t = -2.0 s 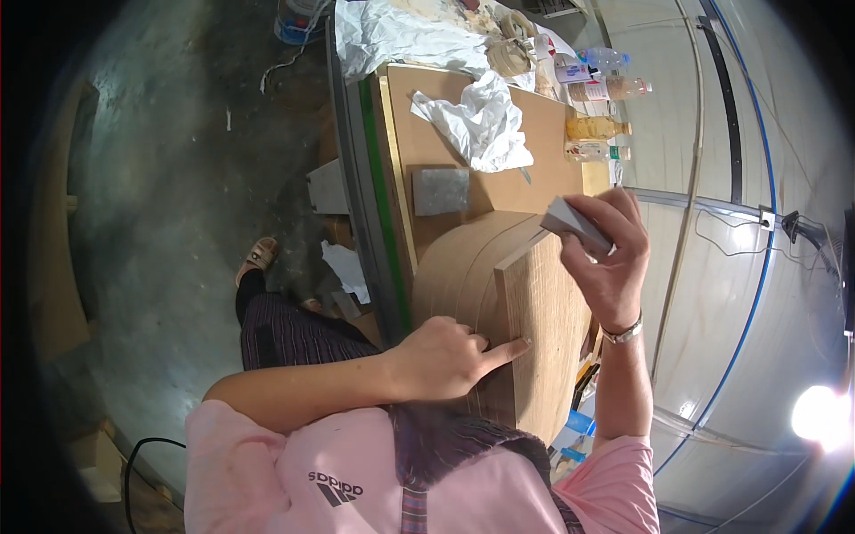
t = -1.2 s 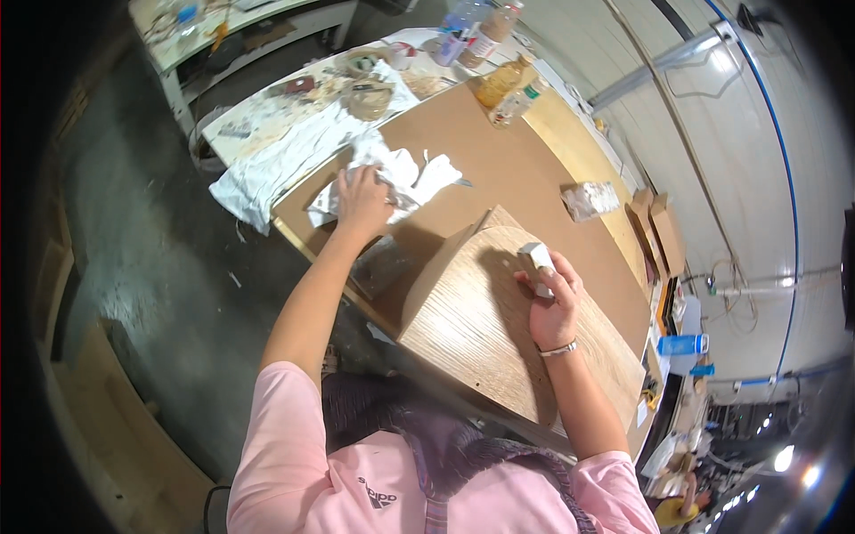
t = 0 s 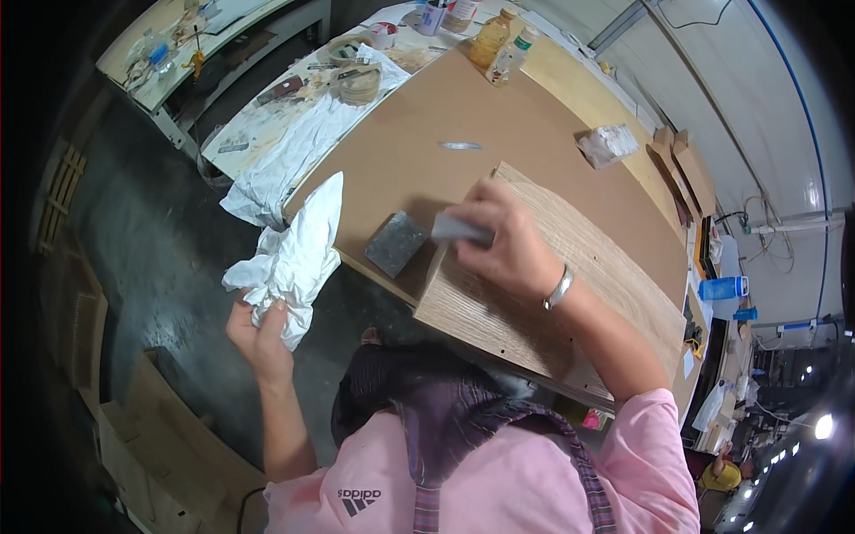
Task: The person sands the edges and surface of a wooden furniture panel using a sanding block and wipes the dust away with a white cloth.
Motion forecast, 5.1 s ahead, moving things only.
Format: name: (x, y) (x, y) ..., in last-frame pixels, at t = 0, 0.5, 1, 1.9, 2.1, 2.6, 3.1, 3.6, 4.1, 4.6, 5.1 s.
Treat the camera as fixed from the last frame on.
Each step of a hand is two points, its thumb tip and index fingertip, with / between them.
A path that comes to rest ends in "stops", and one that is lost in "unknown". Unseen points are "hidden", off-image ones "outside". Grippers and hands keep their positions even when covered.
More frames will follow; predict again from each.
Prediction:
white cloth: (291, 263) (315, 256) (410, 260) (506, 157) (519, 164) (486, 128) (349, 221) (339, 226) (408, 166) (444, 162) (583, 177)
light gray sanding block: (461, 230) (524, 165) (651, 270) (655, 288) (653, 288) (652, 267) (530, 174) (533, 178) (548, 177) (641, 257) (685, 305)
left hand: (277, 301)/(269, 276) (292, 301)/(282, 267) (386, 302)/(381, 263) (498, 165)/(490, 153) (502, 168)/(501, 152) (479, 130)/(473, 111) (330, 213)/(321, 200) (320, 224)/(312, 212) (373, 176)/(363, 146) (411, 172)/(406, 136) (567, 187)/(577, 144)
right hand: (465, 246)/(452, 216) (524, 176)/(522, 158) (656, 270)/(656, 264) (658, 288)/(657, 281) (656, 287)/(655, 280) (656, 267)/(653, 260) (537, 184)/(538, 165) (541, 186)/(542, 183) (554, 188)/(557, 191) (641, 261)/(642, 259) (684, 305)/(686, 306)

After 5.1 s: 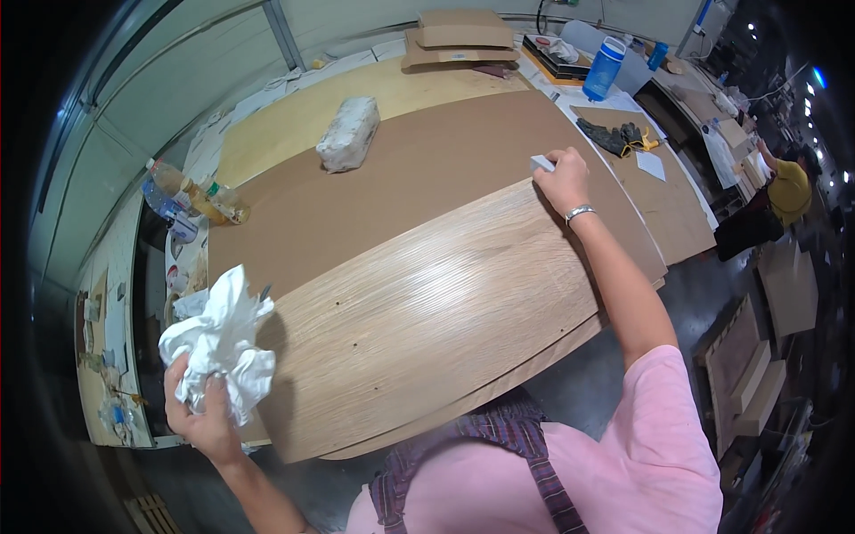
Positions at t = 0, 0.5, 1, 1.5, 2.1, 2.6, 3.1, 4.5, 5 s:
white cloth: (223, 344) (505, 201) (432, 229) (254, 319) (239, 378) (255, 408) (250, 379) (438, 226) (434, 225)
light gray sanding block: (542, 164) (563, 180) (574, 177) (576, 183) (588, 179) (584, 182) (594, 178) (567, 182) (585, 205)
left hand: (215, 378)/(192, 353) (532, 190)/(521, 172) (481, 217)/(487, 204) (254, 327)/(246, 303) (255, 403)/(243, 385) (266, 415)/(251, 404) (262, 389)/(250, 373) (467, 240)/(462, 216) (466, 239)/(462, 216)
right hand: (540, 168)/(547, 162) (559, 183)/(565, 186) (575, 176)/(577, 178) (577, 181)/(577, 183) (587, 180)/(585, 180) (588, 183)/(587, 183) (594, 180)/(591, 182) (570, 188)/(561, 175) (587, 212)/(577, 196)

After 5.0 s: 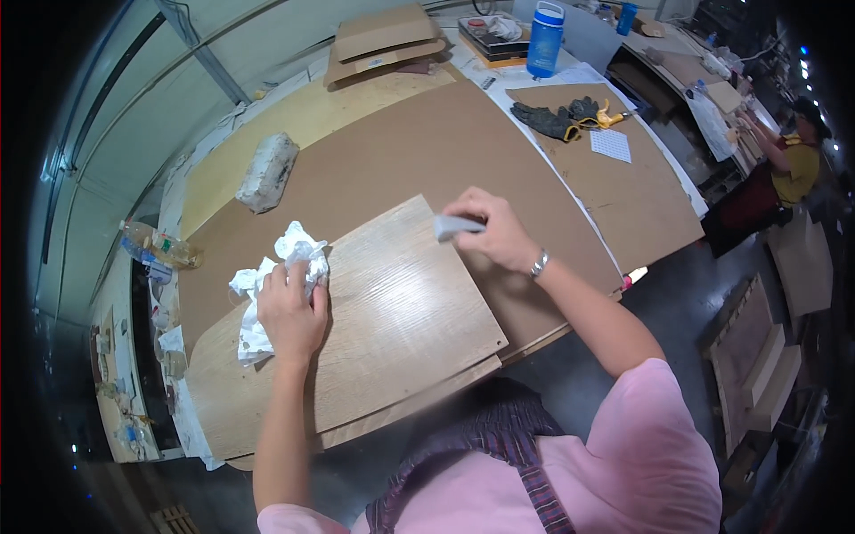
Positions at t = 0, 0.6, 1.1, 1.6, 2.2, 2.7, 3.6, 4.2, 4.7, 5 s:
white cloth: (278, 283) (289, 294) (284, 298) (265, 303) (201, 343) (202, 356) (198, 355) (213, 419) (400, 365) (529, 429)
light gray sanding block: (457, 227) (515, 308) (512, 378) (462, 410) (377, 458) (448, 412) (235, 477) (396, 389) (563, 377) (675, 335)
left hand: (317, 288)/(306, 268) (331, 284)/(314, 268) (331, 282)/(315, 269) (295, 296)/(283, 277) (218, 349)/(209, 330) (222, 353)/(212, 342) (223, 354)/(214, 345) (231, 446)/(226, 434) (431, 410)/(440, 387) (526, 448)/(547, 430)
right hand: (459, 237)/(446, 218) (521, 324)/(510, 300) (507, 382)/(516, 365) (457, 408)/(469, 395) (373, 459)/(381, 454) (438, 413)/(453, 406) (247, 484)/(231, 476) (386, 388)/(397, 374) (568, 382)/(562, 357) (682, 329)/(674, 306)

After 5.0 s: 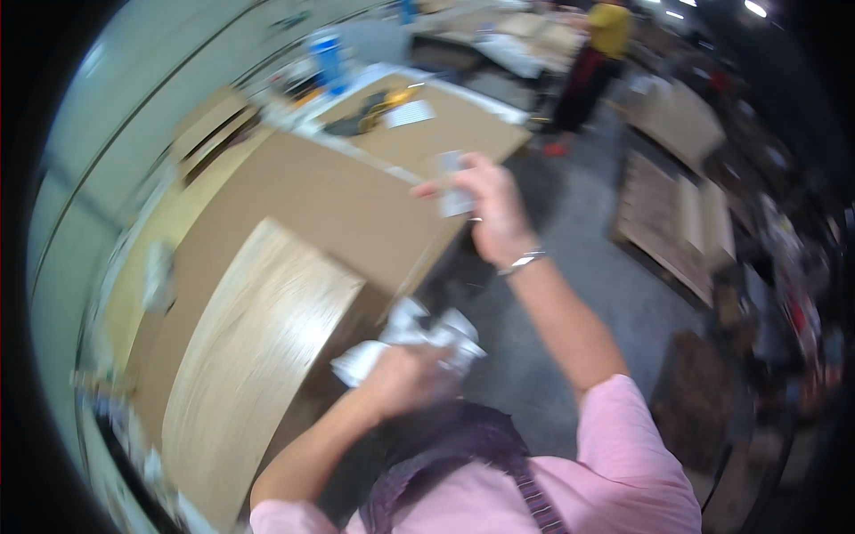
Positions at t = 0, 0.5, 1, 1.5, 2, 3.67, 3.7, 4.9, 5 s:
white cloth: (414, 344) (304, 431) outside (185, 486) (292, 318) (182, 470) (183, 468) (220, 446) (220, 446)
light gray sanding block: (456, 184) (274, 254) (281, 253) (286, 250) (356, 173) (302, 262) (304, 261) (264, 271) (239, 307)
left hand: (424, 363)/(432, 338) (301, 435)/(291, 421) outside (188, 484)/(176, 477) (282, 341)/(267, 316) (176, 471)/(166, 471) (181, 471)/(168, 469) (196, 487)/(198, 494) (198, 487)/(199, 491)
right hand: (452, 175)/(439, 167) (274, 243)/(268, 243) (277, 246)/(274, 246) (281, 244)/(277, 243) (360, 165)/(345, 168) (297, 255)/(296, 252) (298, 254)/(297, 251) (264, 280)/(259, 281) (237, 306)/(237, 310)

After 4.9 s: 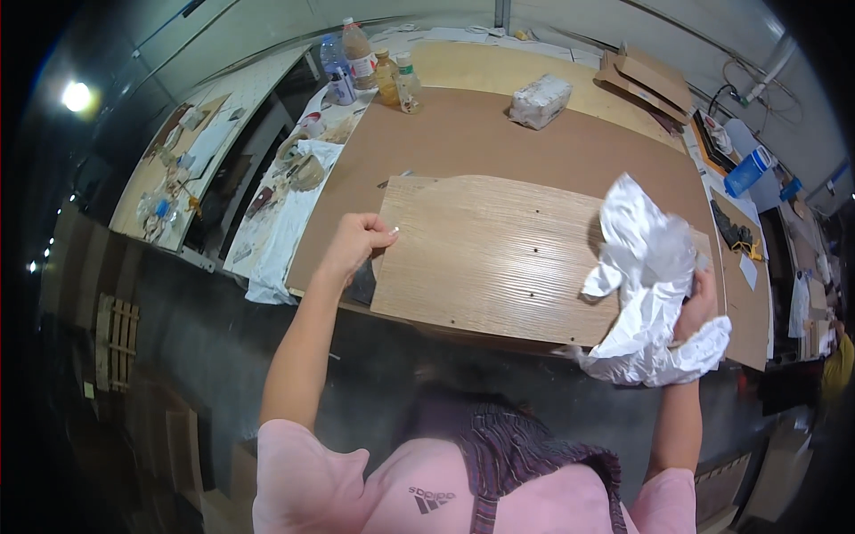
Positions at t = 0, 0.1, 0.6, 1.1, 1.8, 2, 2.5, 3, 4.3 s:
light gray sanding block: (700, 267) (667, 252) (597, 201) (589, 171) (542, 190) (539, 188) (546, 190) (542, 191) (556, 197)
dark gray sanding sponge: (361, 283) (361, 283) (361, 283) (361, 283) (361, 283) (361, 283) (361, 283) (377, 296) (389, 166)
thin metal blade: (398, 178) (398, 178) (398, 178) (388, 163) (365, 231) (389, 195) (358, 298) (363, 225) (363, 225)
left hand: (398, 233)/(388, 239) (401, 236)/(393, 239) (380, 222)/(379, 216) (381, 178)/(384, 179) (362, 222)/(367, 218) (366, 206)/(378, 203) (341, 271)/(351, 271) (379, 284)/(378, 249) (381, 185)/(398, 159)
right hand: (694, 270)/(686, 261) (671, 253)/(658, 248) (595, 198)/(593, 193) (584, 168)/(580, 162) (540, 188)/(542, 185) (540, 186)/(541, 182) (546, 185)/(546, 183) (541, 186)/(544, 185) (554, 193)/(553, 190)

